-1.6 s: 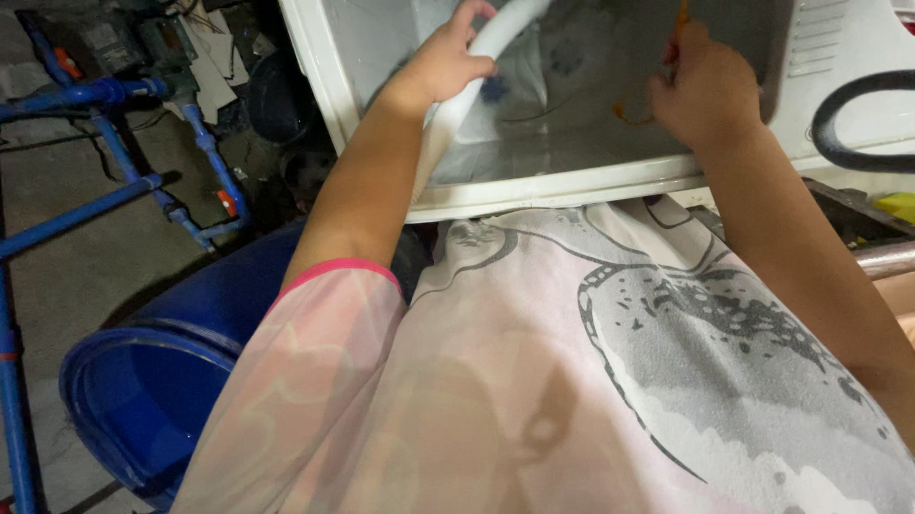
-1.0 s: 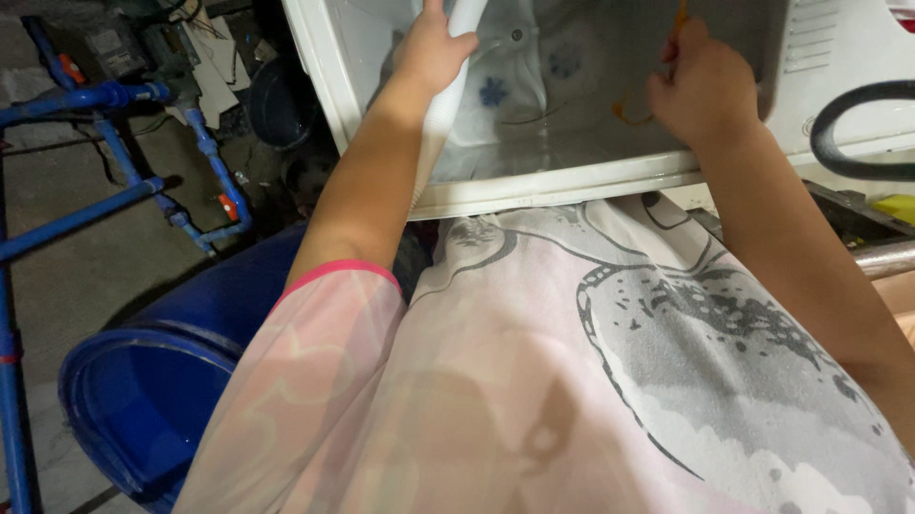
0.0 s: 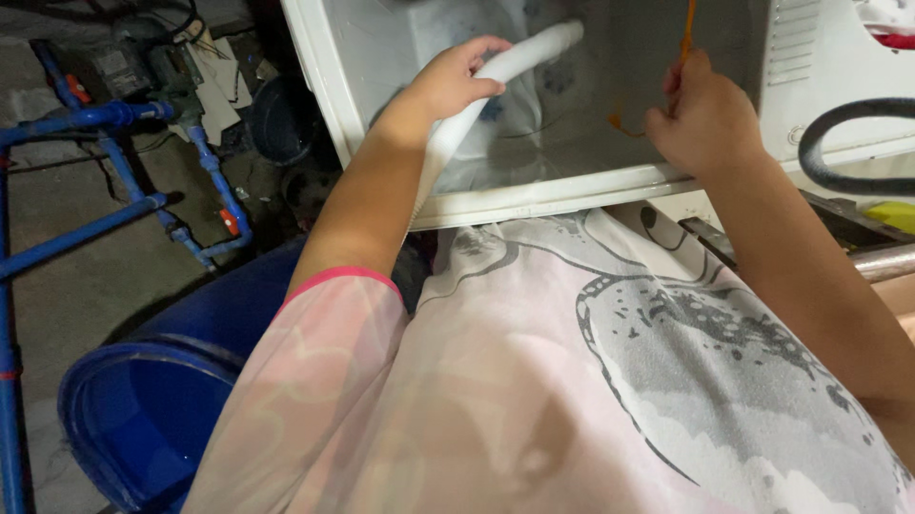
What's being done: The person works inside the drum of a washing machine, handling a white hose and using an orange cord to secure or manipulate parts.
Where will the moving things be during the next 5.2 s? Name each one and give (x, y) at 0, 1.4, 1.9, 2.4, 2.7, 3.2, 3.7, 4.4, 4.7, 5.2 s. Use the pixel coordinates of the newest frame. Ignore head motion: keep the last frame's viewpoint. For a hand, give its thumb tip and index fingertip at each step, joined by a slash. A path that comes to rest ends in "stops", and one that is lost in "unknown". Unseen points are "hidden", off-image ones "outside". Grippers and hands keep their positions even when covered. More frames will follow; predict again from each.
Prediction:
white hose: (452, 131) (442, 121) (444, 128) (439, 125) (433, 128) (429, 131) (429, 136) (428, 141) (428, 139) (426, 133)
left hand: (502, 93)/(510, 51) (462, 59)/(438, 28) (475, 70)/(467, 37) (460, 56)/(436, 21) (449, 52)/(416, 20) (421, 69)/(407, 48) (411, 54)/(394, 24) (417, 90)/(418, 85) (419, 89)/(418, 85) (414, 63)/(398, 28)

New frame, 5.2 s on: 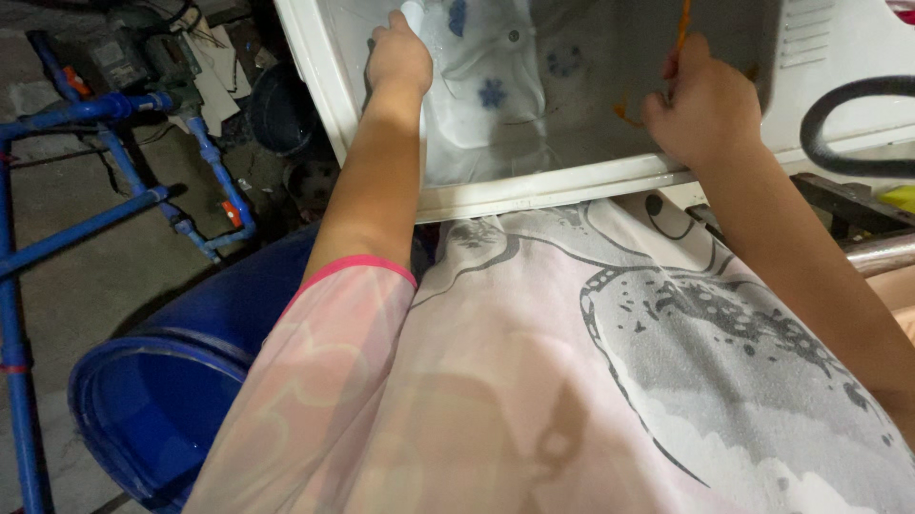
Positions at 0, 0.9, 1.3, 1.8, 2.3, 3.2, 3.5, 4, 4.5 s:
white hose: (422, 121) (339, 244) (353, 235) (375, 242) (383, 250) (609, 49) (613, 44) (560, 40) (527, 20)
orange cord: (683, 26) (692, 27) (705, 22) (714, 21) (711, 24) outside outside outside outside
left hand: (408, 49)/(391, 13) (471, 43)/(475, 32) (512, 61)/(511, 49) (520, 96)/(529, 79) (542, 94)/(543, 78) (586, 86)/(587, 46) (588, 79)/(585, 36) (548, 76)/(539, 54) (518, 61)/(505, 26)
right hand: (660, 101)/(677, 73) (654, 133)/(679, 88) (680, 122)/(692, 80) (691, 120)/(701, 83) (686, 112)/(696, 93) (627, 1)/(636, 18) outside/(637, 10) (640, 65)/(645, 54) (640, 132)/(649, 123)

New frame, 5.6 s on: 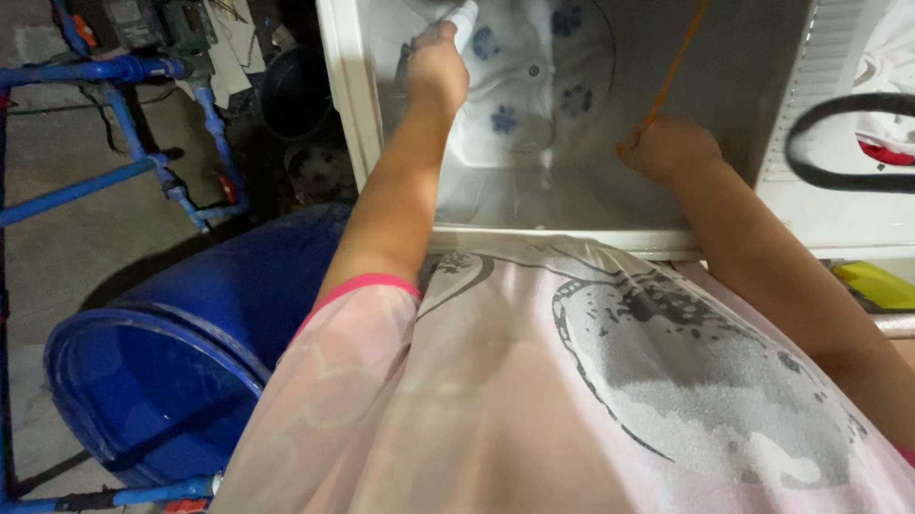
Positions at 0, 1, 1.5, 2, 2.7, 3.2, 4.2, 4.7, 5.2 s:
white hose: (460, 24) hidden hidden (434, 31) (483, 34) (505, 68) (547, 132) (553, 111) (551, 81)
left hand: (446, 55)/(449, 19) (448, 101)/(453, 97) (438, 80)/(438, 74) (439, 62)/(440, 48) (461, 58)/(472, 25) (451, 50)/(454, 25) (516, 126)/(539, 114) (534, 106)/(536, 105) (512, 96)/(532, 80)
right hand: (626, 148)/(644, 152) (622, 148)/(644, 143) (625, 147)/(643, 142) (624, 143)/(645, 143) (624, 142)/(644, 143) (626, 141)/(644, 139) (637, 135)/(662, 131) (640, 136)/(658, 135) (641, 142)/(661, 137)

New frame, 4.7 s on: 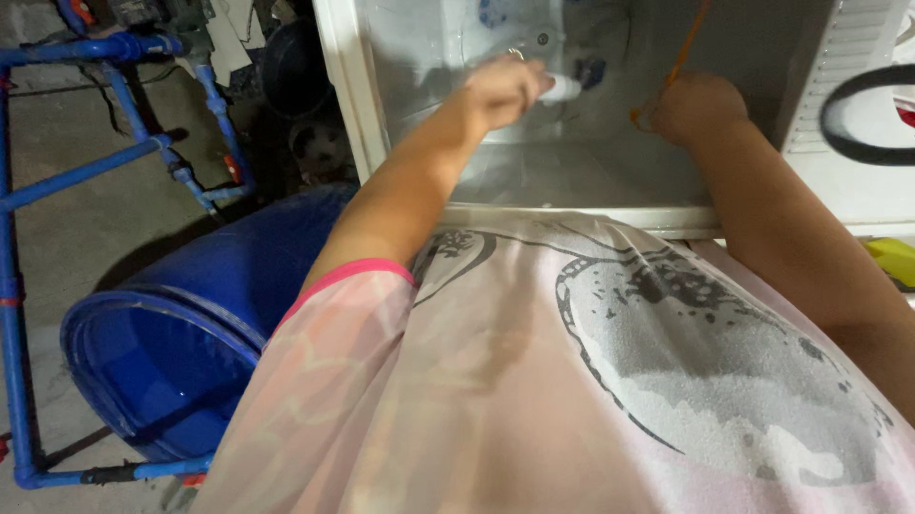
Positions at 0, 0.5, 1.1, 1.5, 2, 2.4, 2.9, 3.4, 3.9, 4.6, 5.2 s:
white hose: (560, 89) (559, 56) (534, 26) (502, 5) (463, 6) (482, 22) (507, 44) (483, 17) outside hidden hidden
orange cord: (685, 49) (687, 49) (685, 49) (685, 48) (687, 41) (699, 15) (696, 2) (698, 11) (692, 22) (687, 33) (685, 43)
left hand: (541, 83)/(543, 82) (518, 73)/(539, 56) (504, 51)/(517, 32) (495, 34)/(506, 8) (455, 41)/(454, 25) (482, 42)/(486, 33) (492, 81)/(497, 36) (460, 46)/(464, 24) (449, 23)/(446, 4) (434, 56)/(429, 50) (460, 98)/(462, 97)

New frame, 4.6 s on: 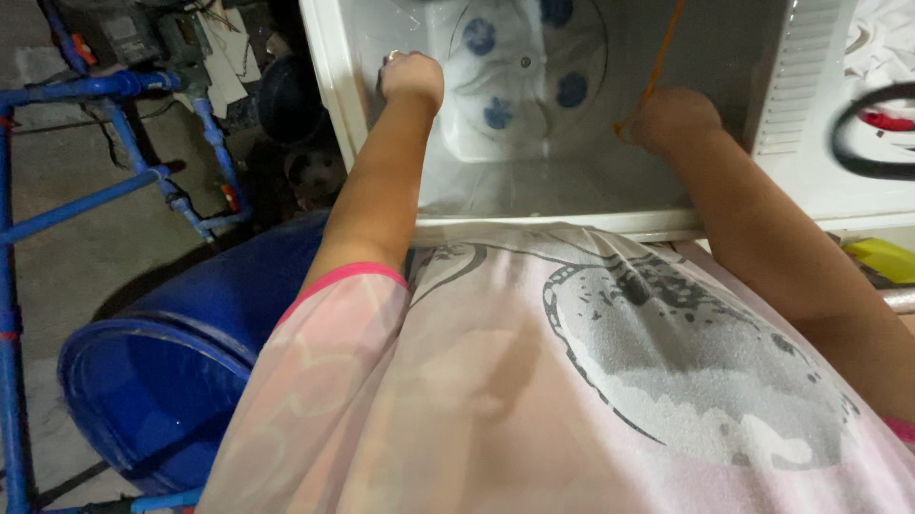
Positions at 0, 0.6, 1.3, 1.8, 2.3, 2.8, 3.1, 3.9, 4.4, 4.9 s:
white hose: hidden hidden (496, 141) (529, 120) (504, 29) (445, 19) (417, 22) hidden hidden hidden
left hand: (422, 79)/(418, 74) (449, 118)/(451, 117) (477, 136)/(479, 135) (517, 117)/(509, 120) (470, 78)/(497, 40) (437, 56)/(445, 15) (435, 52)/(436, 16) (430, 102)/(428, 97) (431, 115)/(430, 114) (443, 129)/(443, 125)

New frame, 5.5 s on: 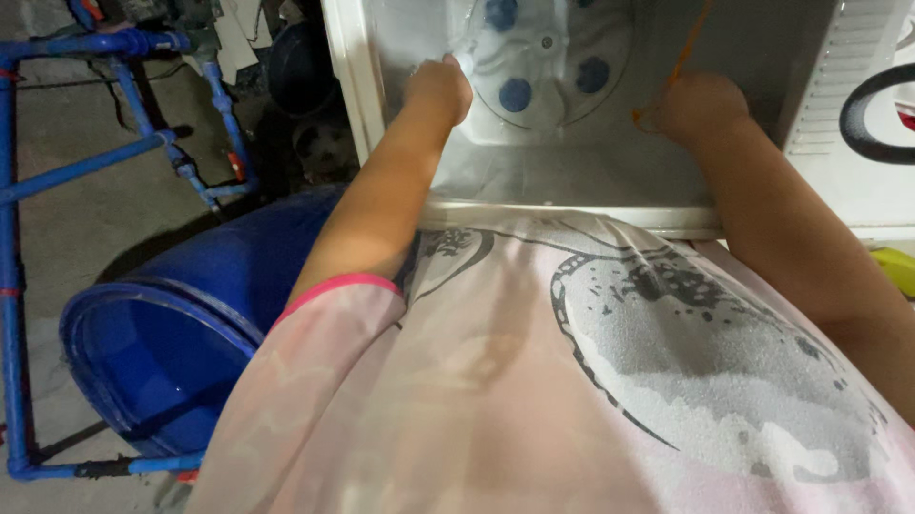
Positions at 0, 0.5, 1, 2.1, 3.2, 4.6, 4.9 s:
white hose: (460, 60) (452, 43) (436, 16) (536, 102) (437, 44) (505, 24) (514, 30)
left hand: (451, 88)/(447, 72) (443, 73)/(436, 50) (444, 58)/(443, 12) (505, 109)/(527, 90) (454, 79)/(449, 71) (491, 52)/(490, 27) (499, 62)/(495, 40)

